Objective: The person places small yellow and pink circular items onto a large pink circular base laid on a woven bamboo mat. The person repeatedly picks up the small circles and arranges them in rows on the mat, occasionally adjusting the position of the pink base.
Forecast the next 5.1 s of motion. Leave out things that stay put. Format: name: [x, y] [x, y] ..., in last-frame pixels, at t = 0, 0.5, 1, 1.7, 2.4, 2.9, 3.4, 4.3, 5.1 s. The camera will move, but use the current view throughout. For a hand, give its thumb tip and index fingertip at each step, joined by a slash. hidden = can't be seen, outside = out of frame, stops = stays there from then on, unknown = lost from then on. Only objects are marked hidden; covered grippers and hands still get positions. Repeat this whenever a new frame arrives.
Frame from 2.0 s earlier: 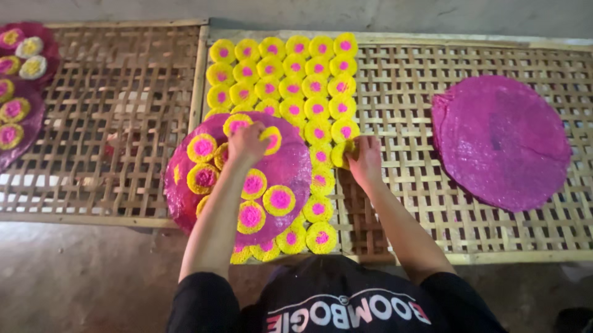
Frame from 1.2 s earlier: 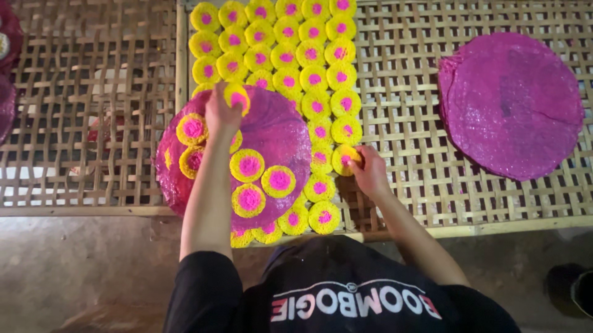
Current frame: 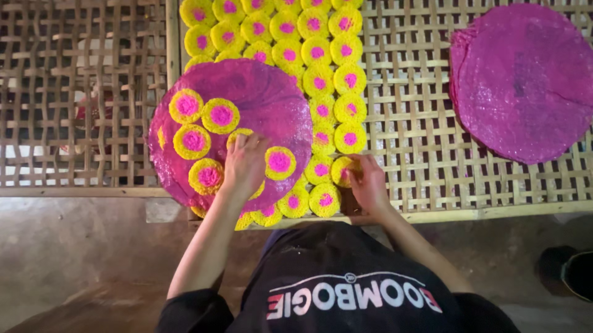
yellow and pink disc: [279, 163] [310, 184] [368, 196] [382, 188] [356, 206] [342, 203] [307, 209] hidden hidden
yellow and pink disc: [221, 116] [221, 116] [221, 116] [221, 116] [221, 116] [221, 116] [190, 118] outside outside
yellow and pink disc: [186, 105] [186, 105] [186, 105] [186, 105] [186, 105] [186, 105] [186, 105] hidden [233, 58]
yellow and pink disc: [241, 142] [241, 142] [241, 142] [241, 142] [241, 142] [241, 142] [241, 142] [207, 101] [255, 104]
yellow and pink disc: [256, 188] [256, 188] [256, 188] [256, 188] [256, 188] [256, 188] [256, 188] [214, 111] [221, 107]
round pink plastic sheet: [231, 136] [231, 136] [231, 136] [231, 136] [231, 136] [231, 136] [231, 136] [202, 126] [253, 96]
left hand: [259, 158]/[268, 140] [321, 187]/[317, 175] [269, 175]/[258, 155] [327, 209]/[331, 198] [331, 233]/[347, 222] [251, 161]/[245, 144] [197, 119]/[186, 110] [195, 96]/[196, 88] [217, 94]/[198, 82]
right hand: [349, 172]/[351, 159] [356, 172]/[342, 183] [384, 200]/[377, 196] [391, 190]/[392, 183] [366, 207]/[370, 198] [348, 202]/[352, 190] [269, 162]/[263, 154] outside [231, 66]/[228, 57]

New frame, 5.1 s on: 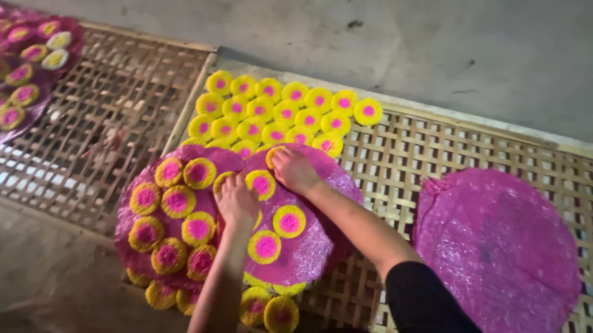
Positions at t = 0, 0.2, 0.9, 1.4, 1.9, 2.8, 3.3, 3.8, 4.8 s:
yellow and pink disc: [277, 158] [303, 139] [358, 133] [362, 134] stops
yellow and pink disc: [259, 185] [259, 185] [286, 182] [386, 135] [395, 123] [394, 115] stops
yellow and pink disc: [289, 221] [289, 221] [289, 221] [289, 221] [289, 221] [310, 216] [394, 136] [387, 130] [388, 141]
yellow and pink disc: [254, 220] [254, 220] [254, 220] [254, 220] [254, 220] [254, 220] [254, 220] [248, 218] [342, 156]
left hand: [254, 191]/[241, 176] [255, 188]/[247, 180] [286, 181]/[281, 173] [313, 215]/[311, 193] [286, 227]/[278, 216] [304, 213]/[302, 202] [258, 201]/[241, 181] [245, 213]/[237, 211] [229, 220]/[218, 215]
right hand: [275, 170]/[275, 163] [315, 132]/[317, 134] [361, 131]/[372, 118] [398, 130]/[398, 120] [393, 133]/[396, 130] [377, 132]/[378, 133] [399, 136]/[400, 127] [389, 132]/[402, 118] [345, 156]/[356, 140]

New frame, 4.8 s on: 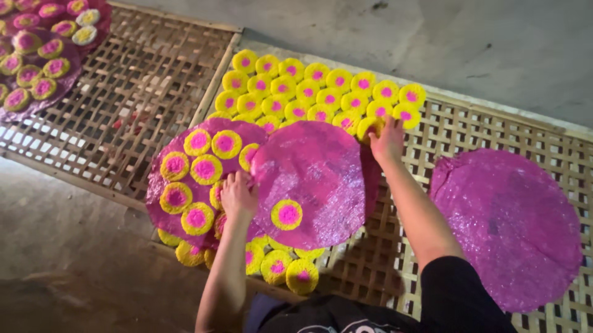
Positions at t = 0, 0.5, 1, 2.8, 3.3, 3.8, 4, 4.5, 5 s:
yellow and pink disc: [370, 130] [387, 134] stops
yellow and pink disc: [286, 215] [303, 219] [402, 138] [441, 144] stops
yellow and pink disc: [249, 157] [249, 157] [249, 157] [349, 186] [372, 153] [408, 156] stops
yellow and pink disc: [226, 143] [226, 143] [226, 143] [226, 143] [226, 143] [320, 180] [358, 187] [390, 183] [406, 183]
yellow and pink disc: hidden [269, 195] [269, 195] [269, 195] [269, 195] [269, 195] [269, 195] [292, 199] [382, 220]
round pink plastic sheet: [309, 185] [324, 186] [313, 190] [586, 250] stops
left hand: [256, 186]/[245, 180] [281, 216]/[284, 210] [255, 206]/[252, 198] [344, 190]/[335, 179] [233, 140]/[224, 126] [317, 177]/[318, 169] [305, 195]/[308, 175] [285, 198]/[281, 188] [319, 213]/[314, 197]
right hand: [370, 132]/[383, 117] [297, 227]/[301, 212] [407, 135]/[411, 129] [366, 182]/[351, 178] [374, 146]/[381, 133] [343, 180]/[334, 181] [364, 190]/[362, 182] [396, 183]/[405, 172] [389, 221]/[386, 213]

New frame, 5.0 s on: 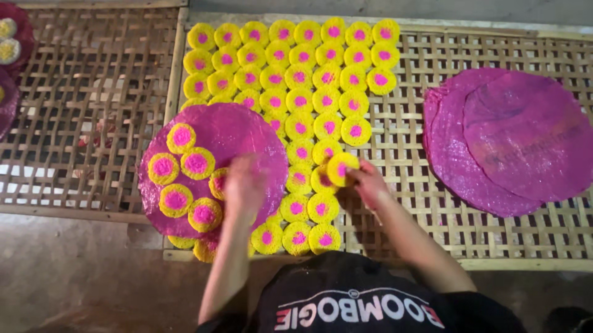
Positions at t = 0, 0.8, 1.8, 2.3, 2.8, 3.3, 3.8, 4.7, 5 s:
yellow and pink disc: [343, 169] [346, 155] stops
yellow and pink disc: [221, 183] [265, 179] [342, 182] stops
yellow and pink disc: [183, 208] [183, 208] [270, 221] [344, 211] [321, 216] stops
yellow and pink disc: [205, 215] [205, 215] [205, 215] [205, 215] [296, 218] [351, 241] [323, 246] stops
yellow and pink disc: [181, 138] [181, 138] [181, 138] [181, 138] [181, 138] [181, 138] [181, 138] [361, 114] [351, 109]
yellow and pink disc: [197, 163] [197, 163] [197, 163] [197, 163] [197, 163] [197, 163] [197, 163] [197, 163] [179, 168]
left hand: [271, 176]/[262, 162] [265, 183]/[257, 170] [286, 221]/[279, 206] [204, 213]/[190, 193] [304, 215]/[300, 197] [267, 198]/[262, 182] [178, 142]/[163, 139] [178, 153]/[163, 139] [180, 163]/[171, 151]
right hand: [346, 167]/[342, 161] [317, 188]/[310, 182] [328, 207]/[314, 211] [350, 214]/[356, 206] [357, 212]/[335, 216] [357, 245]/[363, 228] [351, 224]/[354, 211] [369, 115]/[371, 106] [359, 109]/[367, 102]

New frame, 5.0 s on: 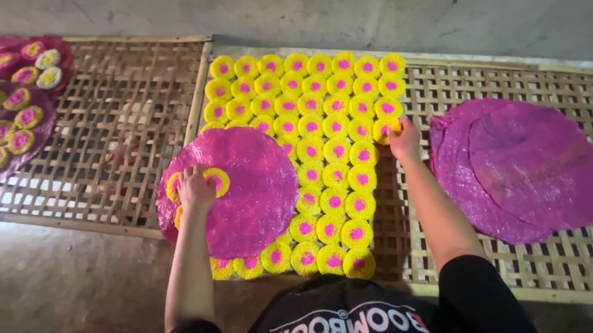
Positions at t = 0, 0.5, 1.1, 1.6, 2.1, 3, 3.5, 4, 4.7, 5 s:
yellow and pink disc: [215, 182] [293, 200] [418, 202] [435, 204] [413, 157] [390, 160] stops
yellow and pink disc: [180, 217] [180, 217] [211, 208] [228, 213] [277, 205] [361, 204] [389, 178] [388, 187] stops
yellow and pink disc: [175, 187] [175, 187] [175, 187] [175, 187] [175, 187] [175, 187] [188, 182] [309, 206] [393, 197] [392, 202]
round pink plastic sheet: [228, 193] [228, 193] [228, 193] [228, 193] [228, 193] [228, 193] [228, 193] [228, 193] [236, 186] [234, 183]
left hand: [212, 178]/[204, 165] [304, 207]/[291, 192] [229, 205]/[209, 192] [233, 206]/[225, 196] [272, 205]/[268, 196] [307, 210]/[304, 190] [186, 185]/[175, 184] [298, 193]/[306, 192] [292, 204]/[283, 189] [275, 196]/[275, 186]
right hand: [388, 130]/[396, 124] [328, 189]/[314, 195] [428, 201]/[426, 188] [443, 205]/[449, 189] [418, 156]/[425, 143] [370, 199]/[365, 189] [389, 176]/[397, 164] [356, 201]/[338, 202] [389, 197]/[398, 183] [384, 195]/[397, 181]

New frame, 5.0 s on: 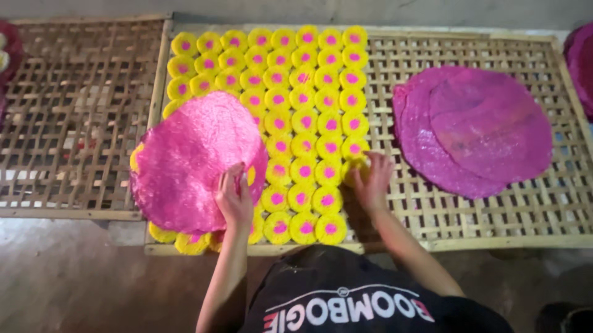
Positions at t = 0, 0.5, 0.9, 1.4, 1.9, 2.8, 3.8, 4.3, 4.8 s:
yellow and pink disc: [356, 172] [340, 181] [340, 181] [340, 181] [340, 181] [340, 181] [340, 181] [340, 181] hidden
yellow and pink disc: hidden [224, 151] [224, 151] [224, 151] [224, 151] [376, 192] [364, 190] stops
yellow and pink disc: hidden [226, 180] [226, 180] [226, 180] [226, 180] [226, 180] [369, 220] [372, 222] [353, 227]
yellow and pink disc: hidden [197, 132] [197, 132] [197, 132] [197, 132] [197, 132] [197, 132] [224, 121] [335, 142]
round pink plastic sheet: [198, 162] [429, 128] [468, 121] [474, 129] [464, 129] [481, 118] stops
left hand: [243, 175]/[243, 165] [334, 205]/[330, 186] [323, 215]/[314, 201] [249, 188]/[241, 178] [227, 156]/[218, 150] [250, 176]/[246, 157] [227, 135]/[212, 120] [216, 128]/[200, 112] [326, 170]/[320, 153]
right hand: [352, 169]/[363, 155] [469, 132]/[469, 129] [484, 137]/[517, 123] [436, 148]/[441, 145] [443, 141]/[453, 139] [376, 195]/[377, 190] [374, 223]/[370, 209] [370, 223]/[375, 206] [346, 145]/[338, 141]

